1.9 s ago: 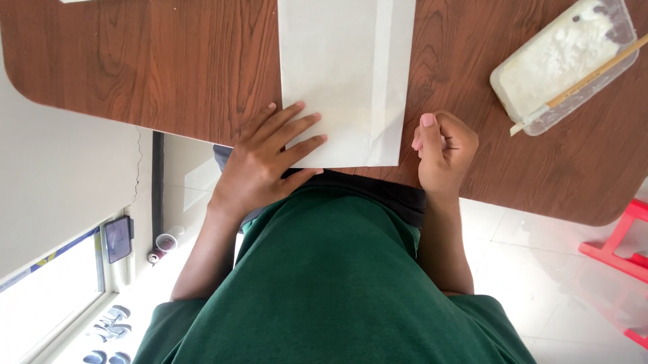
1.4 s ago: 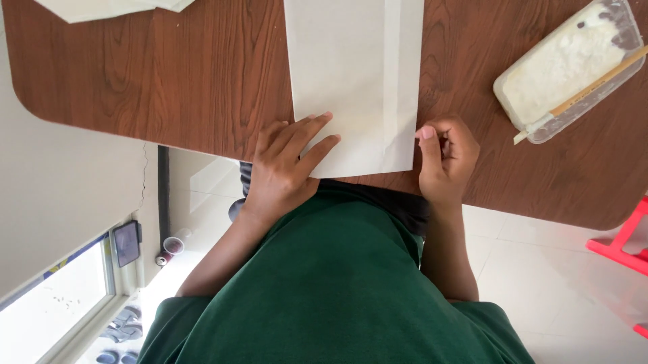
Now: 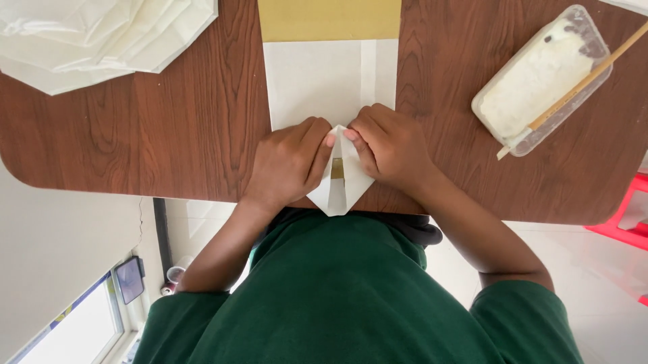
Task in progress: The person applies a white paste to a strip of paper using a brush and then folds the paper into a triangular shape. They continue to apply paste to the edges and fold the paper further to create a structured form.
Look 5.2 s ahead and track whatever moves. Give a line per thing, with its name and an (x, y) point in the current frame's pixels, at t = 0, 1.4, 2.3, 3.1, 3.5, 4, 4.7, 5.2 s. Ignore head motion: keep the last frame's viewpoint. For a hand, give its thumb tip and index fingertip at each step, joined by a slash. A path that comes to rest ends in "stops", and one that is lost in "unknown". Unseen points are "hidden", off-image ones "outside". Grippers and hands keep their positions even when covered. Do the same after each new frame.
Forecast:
left hand: (330, 134)/(325, 144) (326, 119)/(316, 128) (308, 134)/(306, 137) (311, 138)/(296, 140) (304, 139)/(307, 142) (314, 145)/(309, 143) stops
right hand: (349, 128)/(354, 136) (350, 137)/(373, 136) (359, 137)/(366, 138) (358, 137)/(367, 139) (373, 135)/(364, 142) (343, 142)/(372, 140) (345, 136)/(363, 131) (338, 146)/(355, 131)

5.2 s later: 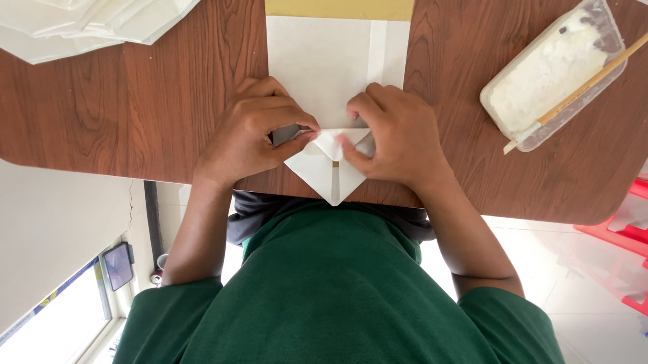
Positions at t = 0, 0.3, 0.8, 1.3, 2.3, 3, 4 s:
left hand: (317, 131)/(315, 130) (316, 131)/(315, 130) (317, 132)/(313, 130) (316, 131)/(313, 129) (313, 131)/(312, 130) (312, 124)/(307, 123) (309, 120)/(310, 118)
right hand: (340, 135)/(359, 120) (341, 136)/(357, 123) (333, 147)/(356, 128) (358, 130)/(361, 124) (343, 164)/(353, 127) (355, 125)/(365, 127) (372, 112)/(364, 114)

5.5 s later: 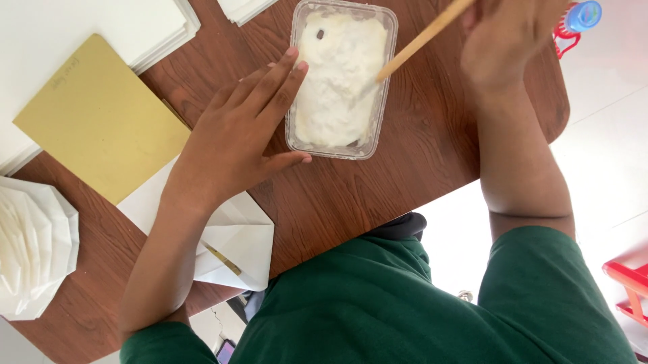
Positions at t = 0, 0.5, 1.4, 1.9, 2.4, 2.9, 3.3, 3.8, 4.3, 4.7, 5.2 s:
white paper bag: (215, 231) (215, 231) (215, 231) (215, 231) (215, 231) (215, 231) (215, 231) (215, 231) (233, 215) (232, 212) (233, 205)
wooden paste brush: hidden (494, 57) (471, 40) (484, 52) (443, 4) (435, 46) (453, 2) (367, 64) (188, 232) (212, 265) (218, 295)
left hand: (309, 160)/(303, 63) (309, 161)/(303, 63) (308, 159)/(300, 67) (309, 160)/(303, 69) (287, 195)/(242, 115) (305, 192)/(286, 130) (300, 195)/(288, 139) (199, 251)/(190, 228) (212, 234)/(207, 226) (205, 224)/(207, 221) (210, 217)/(202, 219)

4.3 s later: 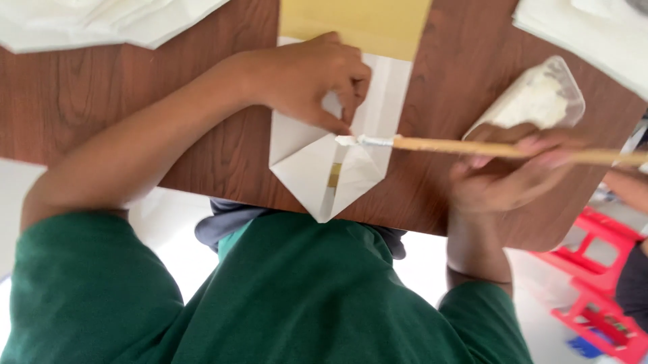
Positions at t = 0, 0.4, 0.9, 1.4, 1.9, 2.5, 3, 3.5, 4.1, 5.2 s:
white paper bag: (332, 134) (334, 131) (333, 126) (335, 125) stops
wooden paste brush: (501, 151) (487, 187) (451, 210) (459, 207) (468, 172) (470, 166) (490, 169) (472, 130) (442, 113) (452, 109)
left hand: (351, 142)/(341, 130) (350, 128)/(342, 125) (346, 124)/(334, 118) (348, 123)/(336, 119) (350, 122)/(338, 118) (349, 122)/(337, 118) (350, 122)/(336, 118) (349, 121)/(338, 119) (351, 122)/(341, 118) (351, 120)/(343, 118)
right hand: (535, 158)/(543, 152) (509, 201)/(489, 186) (457, 229)/(453, 209) (457, 219)/(451, 198) (471, 172)/(453, 163) (467, 169)/(451, 155) (497, 171)/(476, 156) (477, 129)/(456, 127) (470, 92)/(447, 108) (477, 100)/(452, 109)

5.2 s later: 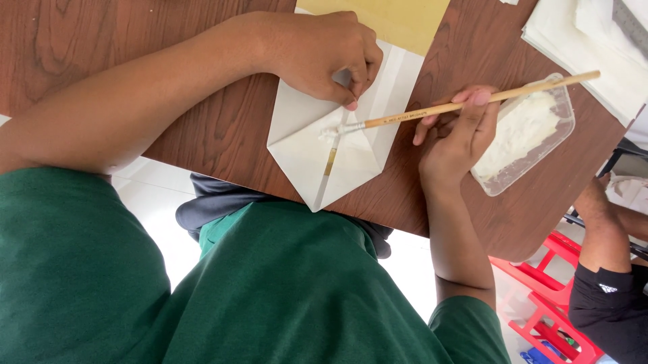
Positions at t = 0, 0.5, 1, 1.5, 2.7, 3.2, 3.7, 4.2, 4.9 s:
wooden paste brush: (458, 105) (472, 116) (488, 131) (504, 130) (486, 126) (468, 114) (469, 119) (481, 145) (478, 139)
right hand: (485, 98)/(457, 106) (489, 112)/(464, 114) (488, 130)/(464, 126) (520, 132)/(491, 123) (490, 123)/(463, 123) (494, 103)/(463, 112) (488, 110)/(457, 121) (483, 143)/(454, 145) (485, 136)/(456, 140)

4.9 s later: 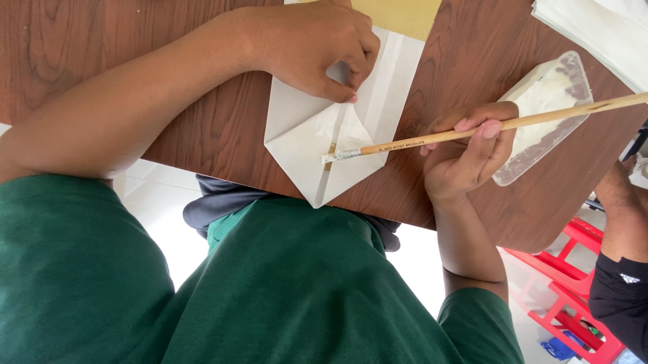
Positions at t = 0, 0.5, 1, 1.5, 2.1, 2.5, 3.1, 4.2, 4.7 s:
wooden paste brush: (484, 128) (484, 130) (498, 143) (562, 137) (541, 122) (555, 120) stops
left hand: (352, 102)/(342, 92) (351, 101)/(341, 94) (354, 99)/(342, 93) (352, 103)/(333, 99) (373, 82)/(335, 109) (315, 155)/(305, 130) (292, 131)/(282, 126) (299, 126)/(295, 125) (296, 129)/(289, 125)
right hand: (491, 124)/(461, 129) (497, 126)/(466, 127) (531, 138)/(490, 134) (641, 118)/(606, 126) (582, 95)/(576, 145) (635, 141)/(613, 181) (348, 150)/(363, 120) (360, 137)/(365, 138) (360, 142)/(366, 137)

